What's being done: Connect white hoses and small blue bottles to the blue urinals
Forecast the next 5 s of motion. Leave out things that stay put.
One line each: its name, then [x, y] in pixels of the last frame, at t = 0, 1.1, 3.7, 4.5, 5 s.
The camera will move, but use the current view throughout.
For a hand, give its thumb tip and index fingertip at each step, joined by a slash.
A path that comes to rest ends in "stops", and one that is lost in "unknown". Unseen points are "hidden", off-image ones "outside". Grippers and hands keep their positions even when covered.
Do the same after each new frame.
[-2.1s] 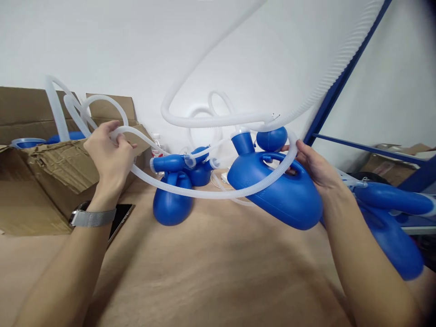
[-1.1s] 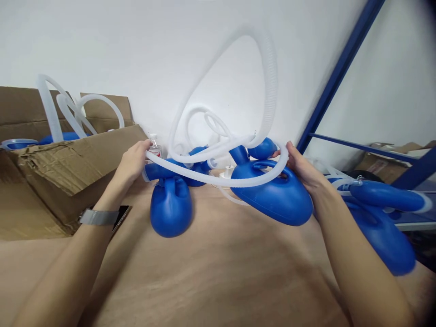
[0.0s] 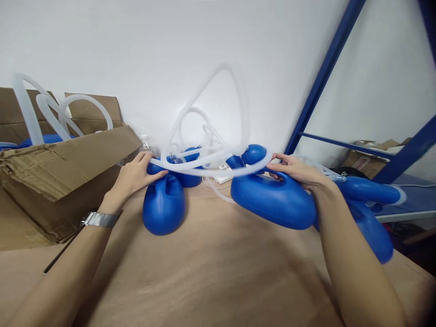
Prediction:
blue urinal with small bottle attached: [274, 198] [282, 206] [278, 184] [283, 185] [283, 185]
blue urinal: [163, 207] [163, 210] [160, 214] [164, 215] [208, 224]
small blue bottle with hook: [159, 168] [153, 170] [149, 174] [154, 176] [193, 191]
white corrugated hose: [198, 172] [192, 138] [189, 156] [193, 164] [218, 164]
white corrugated hose: [228, 69] [222, 98] [277, 125] [282, 126] [282, 126]
translucent white cap: hidden [136, 180] [130, 185] [135, 187] [190, 206]
left hand: [165, 169]/[157, 155] [142, 145]/[138, 160] [146, 161]/[128, 165] [158, 163]/[145, 171] [201, 199]/[195, 166]
right hand: [263, 169]/[267, 165] [257, 177]/[265, 169] [283, 167]/[283, 164] [274, 144]/[269, 140] [193, 219]/[203, 175]

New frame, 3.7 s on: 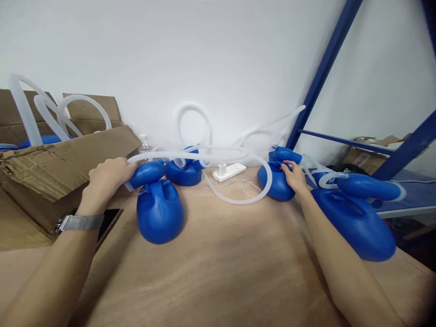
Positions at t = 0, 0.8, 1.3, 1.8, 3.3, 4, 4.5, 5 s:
blue urinal: [160, 213] [164, 214] [206, 222] [224, 225] [230, 234] [229, 229] stops
small blue bottle with hook: [148, 174] [152, 175] [191, 190] [203, 185] [204, 197] [208, 194] [206, 190] [208, 189]
white corrugated hose: [187, 155] [191, 163] [215, 163] [264, 247] stops
translucent white cap: [129, 184] [134, 186] [188, 205] [200, 201] [189, 238] [167, 269] [159, 237] [153, 213]
left hand: [144, 161]/[127, 165] [156, 163]/[144, 170] [199, 198]/[193, 165] [203, 210]/[208, 194] [200, 232]/[177, 247] [182, 273]/[167, 266] [187, 206]/[187, 208] [207, 206]/[200, 214]
right hand: [282, 165]/[282, 162] [272, 142]/[267, 138] [192, 217]/[202, 174] [210, 204]/[212, 186] [199, 220]/[193, 193] [208, 202]/[195, 189] [200, 202]/[196, 182] [203, 200]/[196, 184]

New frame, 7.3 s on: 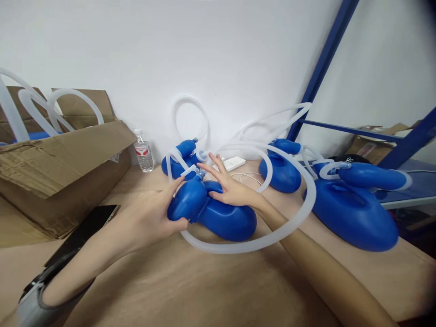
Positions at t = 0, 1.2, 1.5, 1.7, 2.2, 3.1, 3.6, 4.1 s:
blue urinal: [227, 217] [223, 218] [223, 218] [224, 218] [218, 217] stops
small blue bottle with hook: [189, 200] [187, 201] [186, 200] [186, 200] [183, 195] [185, 193] [182, 184] [182, 185]
white corrugated hose: [262, 243] [286, 293] [285, 283] [284, 273] [276, 287] [270, 290] [265, 287] [266, 287]
left hand: [184, 217]/[184, 177] [199, 211]/[196, 189] [197, 208]/[195, 188] [196, 206]/[194, 189] [192, 204]/[188, 175] [187, 203]/[187, 173] [179, 192]/[187, 166] [179, 193]/[187, 169]
right hand: [212, 192]/[197, 164] [199, 180]/[195, 185] [200, 180]/[194, 184] [200, 179]/[195, 182] [201, 182]/[197, 174] [203, 176]/[200, 177] [202, 158]/[205, 189] [197, 164]/[215, 180]

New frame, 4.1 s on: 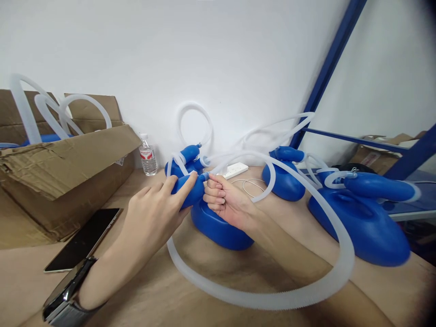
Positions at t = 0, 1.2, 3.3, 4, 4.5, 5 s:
small blue bottle with hook: [187, 190] [178, 191] [201, 254] [165, 218] [132, 229] [132, 229]
white corrugated hose: [276, 301] [260, 305] [299, 274] [294, 318] [301, 313] [267, 311]
left hand: [184, 198]/[193, 174] [175, 198]/[193, 176] [207, 232]/[210, 214] [172, 224]/[171, 201] [200, 184]/[203, 172] [195, 177]/[196, 182]
right hand: [203, 170]/[220, 187] [206, 174]/[212, 193] [257, 143]/[263, 156] [222, 159]/[224, 166] [208, 177]/[212, 182] [203, 204]/[195, 190]

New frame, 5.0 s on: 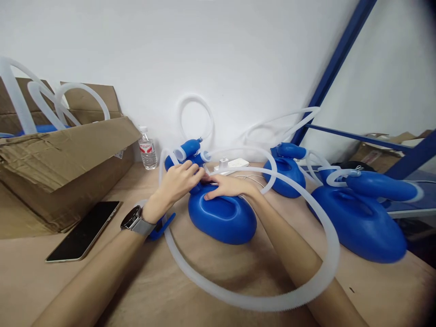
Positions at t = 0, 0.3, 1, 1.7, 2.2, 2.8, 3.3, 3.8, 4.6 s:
blue urinal: [222, 215] [224, 215] [229, 209] [228, 207] [228, 209] [228, 211] [229, 209] [229, 208] [240, 208]
white corrugated hose: [266, 303] [243, 288] [226, 285] stops
white plastic ring: [188, 173] [188, 173] [192, 181] [190, 182] [191, 181] [188, 187] [173, 187] hidden hidden
left hand: [196, 172]/[197, 177] [175, 152]/[178, 159] [191, 173]/[194, 173] [201, 180]/[183, 185] [203, 183]/[187, 189] [201, 185]/[185, 190] [183, 183]/[169, 191] unknown
right hand: [204, 199]/[196, 185] [206, 201]/[196, 180] [214, 196]/[201, 180] [194, 195]/[199, 181] [193, 197]/[197, 182] [184, 200]/[195, 183] [185, 205]/[191, 180] [220, 191]/[220, 187] [229, 188]/[229, 187]

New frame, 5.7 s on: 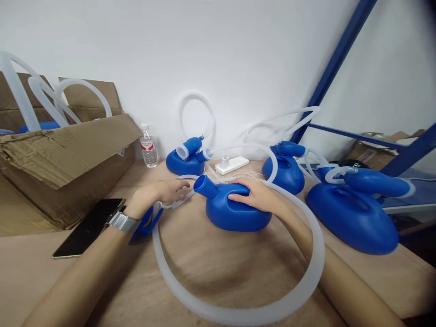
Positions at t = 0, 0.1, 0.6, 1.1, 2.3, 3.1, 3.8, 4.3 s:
small blue bottle with hook: [143, 223] [143, 223] [128, 224] [152, 191] [223, 218] [213, 233] [200, 243] [207, 229]
white plastic ring: hidden hidden hidden [130, 221] hidden [186, 203] [179, 214] [181, 205]
left hand: [186, 196]/[189, 187] [183, 199]/[188, 184] [154, 214]/[153, 194] [165, 177]/[171, 152] unknown
right hand: [228, 195]/[226, 182] [228, 194]/[226, 183] [228, 194]/[228, 185] [215, 206]/[207, 198] [230, 206]/[214, 193] [230, 211]/[199, 212] [205, 248]/[198, 214] [209, 232]/[212, 206]

